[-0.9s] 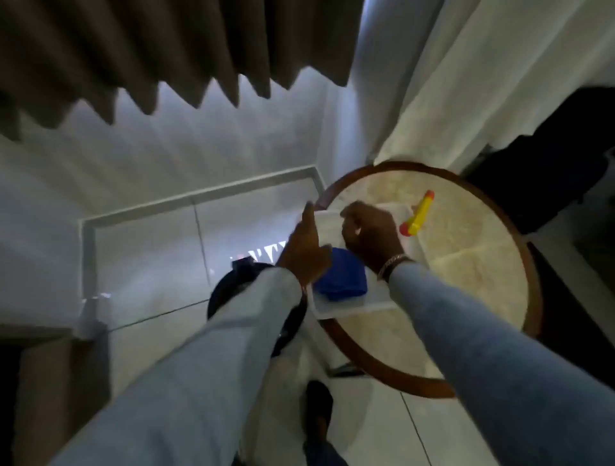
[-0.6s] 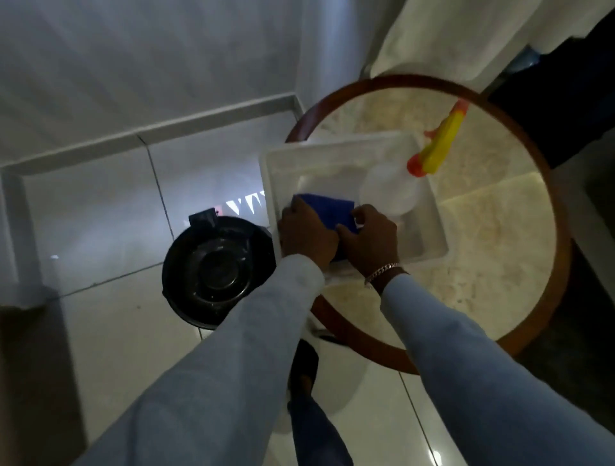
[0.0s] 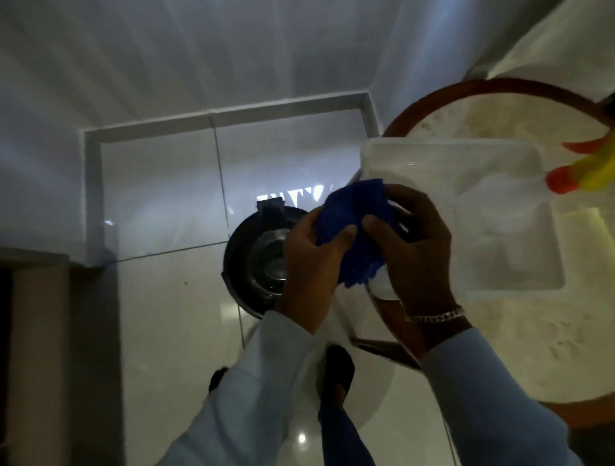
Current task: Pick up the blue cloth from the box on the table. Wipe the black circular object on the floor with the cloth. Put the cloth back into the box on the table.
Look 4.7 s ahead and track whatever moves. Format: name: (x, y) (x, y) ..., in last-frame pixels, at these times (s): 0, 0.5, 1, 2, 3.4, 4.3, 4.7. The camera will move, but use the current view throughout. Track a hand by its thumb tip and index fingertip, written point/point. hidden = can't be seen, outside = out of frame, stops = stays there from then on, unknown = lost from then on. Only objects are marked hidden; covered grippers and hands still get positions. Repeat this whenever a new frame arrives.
blue cloth: (357, 229) (260, 242) (264, 248) (275, 266) (273, 259) (329, 284) (305, 302)
left hand: (352, 226)/(335, 207) (251, 245)/(234, 221) (257, 300)/(244, 236) (259, 299)/(254, 235) (261, 300)/(256, 234) (262, 300)/(256, 234) (306, 288)/(303, 281)
right hand: (370, 221)/(382, 191) (285, 234)/(284, 215) (251, 265)/(257, 239) (262, 285)/(266, 260) (258, 274)/(263, 250) (336, 308)/(321, 276) (288, 319)/(322, 277)

